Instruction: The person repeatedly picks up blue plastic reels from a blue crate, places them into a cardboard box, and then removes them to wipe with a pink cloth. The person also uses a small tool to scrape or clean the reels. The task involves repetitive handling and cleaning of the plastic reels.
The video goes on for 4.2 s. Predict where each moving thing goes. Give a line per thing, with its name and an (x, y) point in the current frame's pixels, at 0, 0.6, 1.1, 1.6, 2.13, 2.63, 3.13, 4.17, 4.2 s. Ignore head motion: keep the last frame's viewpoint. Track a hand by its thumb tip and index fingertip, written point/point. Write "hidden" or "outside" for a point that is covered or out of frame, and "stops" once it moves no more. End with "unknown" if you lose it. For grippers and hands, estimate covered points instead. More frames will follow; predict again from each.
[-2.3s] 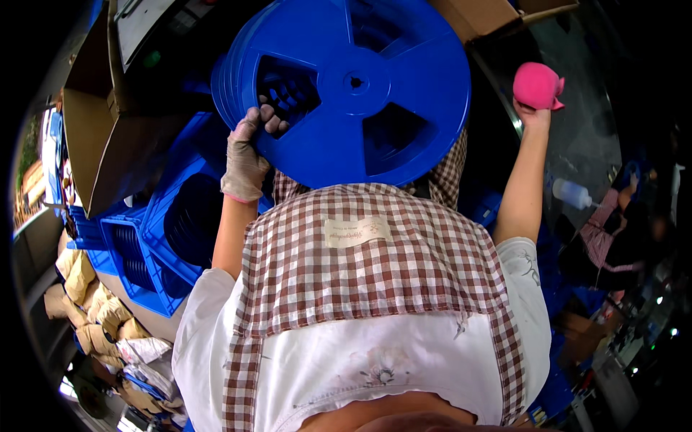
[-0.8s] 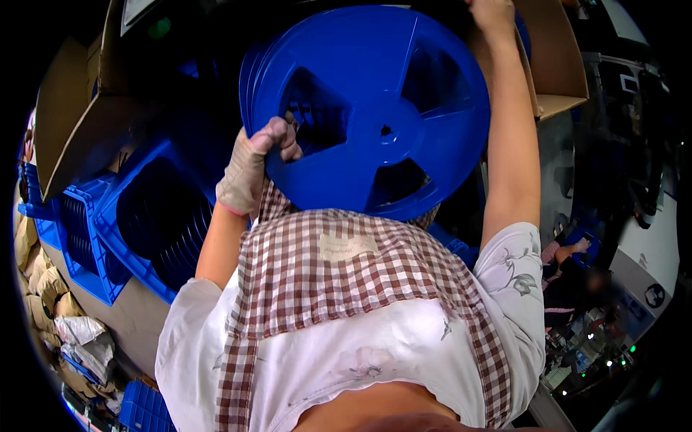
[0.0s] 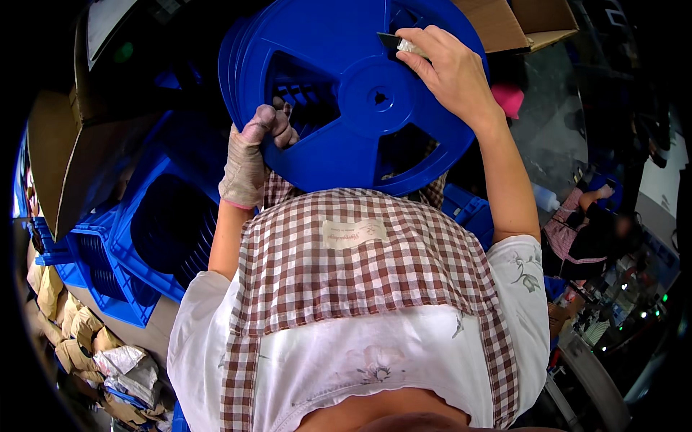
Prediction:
small scraper blade with white wrapped handle: (400, 43) (396, 43) (435, 25) (526, 48) (541, 109) (325, 97) (389, 39) (406, 28) (411, 26)
blue plastic reel: (378, 98) (378, 98) (377, 96) (374, 78) (368, 33) (160, 152) (161, 178) (167, 174) (167, 175)
blue plastic reel: hidden hidden hidden hidden hidden (378, 74) (381, 91) (394, 88) (394, 89)
left hand: (268, 110)/(277, 111) (268, 113)/(282, 104) (269, 112)/(284, 104) (260, 93)/(267, 86) (270, 73)/(273, 67) (252, 55)/(271, 50) (255, 82)/(264, 85) (265, 82)/(275, 83) (264, 82)/(277, 80)
right hand: (400, 55)/(402, 34) (396, 52)/(399, 35) (416, 27)/(415, 23) (500, 35)/(489, 29) (511, 91)/(514, 64) (295, 128)/(297, 87) (389, 48)/(393, 32) (400, 25)/(401, 31) (402, 24)/(403, 30)

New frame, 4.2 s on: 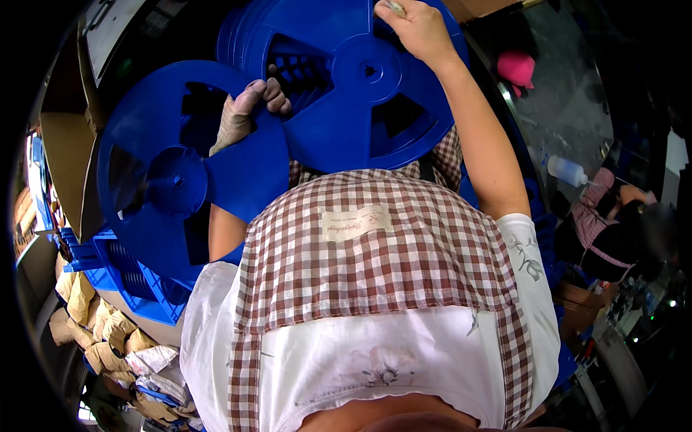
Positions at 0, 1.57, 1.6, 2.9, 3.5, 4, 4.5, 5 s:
small scraper blade with white wrapped handle: (395, 8) (249, 86) (260, 69) (345, 30) (349, 27) (442, 0) (538, 31) (465, 10)
blue plastic reel: (369, 71) (142, 145) (141, 152) (154, 170) (154, 169) (155, 177) (156, 158) (163, 122)
blue plastic reel: hidden (335, 61) (335, 61) (342, 75) (347, 73) (344, 77) (359, 32) (296, 106)
left hand: (256, 85)/(270, 81) (231, 66)/(240, 75) (233, 66)/(237, 79) (246, 88)/(244, 107) (248, 85)/(243, 107) (245, 84)/(244, 103) (260, 77)/(269, 74) (250, 67)/(267, 64)
right hand: (385, 7)/(389, 13) (237, 115)/(245, 76) (268, 77)/(275, 52) (352, 31)/(352, 23) (356, 29)/(356, 20) outside/(422, 2) (510, 18)/(502, 8) unknown

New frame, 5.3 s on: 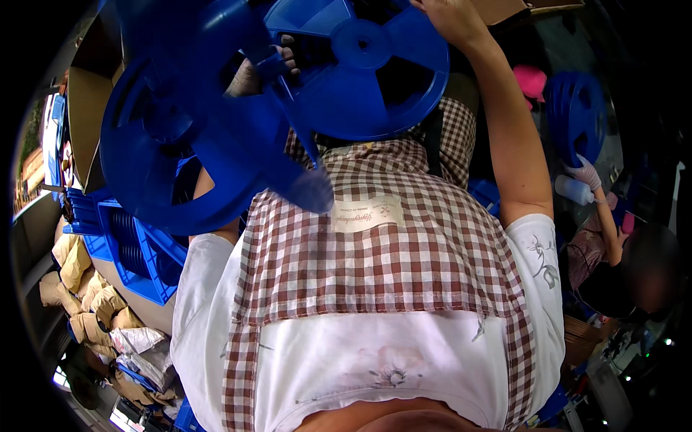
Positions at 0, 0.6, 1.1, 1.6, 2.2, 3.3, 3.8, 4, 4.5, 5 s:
small scraper blade with white wrapped handle: (453, 19) (379, 14) (364, 28) (362, 29) (363, 28) (505, 65) (450, 48) (425, 43) (364, 36) (360, 37)
blue plastic reel: (225, 70) (182, 136) (183, 141) (183, 138) (183, 136) (183, 149) hidden hidden hidden hidden
blue plastic reel: (362, 44) (356, 59) (359, 64) (359, 63) (362, 61) (378, 54) (183, 124) (175, 102) (179, 149) (179, 159)
blue plastic reel: hidden hidden hidden hidden hidden hidden (353, 50) (347, 33) (325, 59) (327, 67)
left hand: (267, 48)/(289, 45) (271, 65)/(277, 71) (273, 75)/(277, 89) (276, 75)/(277, 92) (276, 75)/(281, 87) (287, 72)/(294, 70) (276, 50)/(287, 42) (274, 58)/(287, 48) (269, 90)/(283, 72) (270, 96)/(283, 82)
right hand: outside (381, 13)/(383, 7) (371, 30)/(371, 22) (370, 33)/(368, 24) (371, 31)/(371, 25) (481, 59)/(479, 50) unknown

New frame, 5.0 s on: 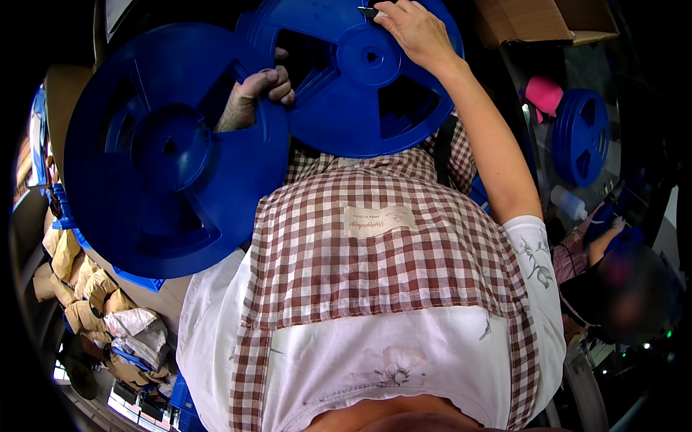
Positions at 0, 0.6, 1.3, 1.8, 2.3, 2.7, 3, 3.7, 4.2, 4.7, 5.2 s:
small scraper blade with white wrapped handle: (372, 12) (371, 15) (377, 14) (393, 8) (409, 3) hidden hidden hidden (427, 7) (471, 48) (432, 11)
blue plastic reel: (170, 146) (171, 149) (172, 150) (174, 152) (176, 154) (181, 151) (185, 149) (188, 145) (185, 141) (178, 145) (178, 142)
blue plastic reel: (371, 57) (381, 56) (390, 55) (385, 57) (376, 50) (382, 42) (367, 42) (364, 44) (369, 37) (370, 45) (400, 37)
left hand: (269, 70)/(283, 55) (272, 74)/(284, 55) (272, 73)/(285, 52) (275, 73)/(288, 53) (280, 73)/(291, 52) (264, 57)/(301, 46) (272, 62)/(301, 43) (286, 63)/(304, 45) (280, 63)/(299, 44) (272, 71)/(283, 53) (281, 67)/(291, 48)
right hand: (380, 17)/(383, 10) (379, 21)/(380, 16) (387, 16)/(385, 9) (376, 2)/(385, 4) outside/(410, 9) outside outside (393, 2)/(398, 9) (419, 1)/(423, 10) (456, 44)/(462, 45) outside

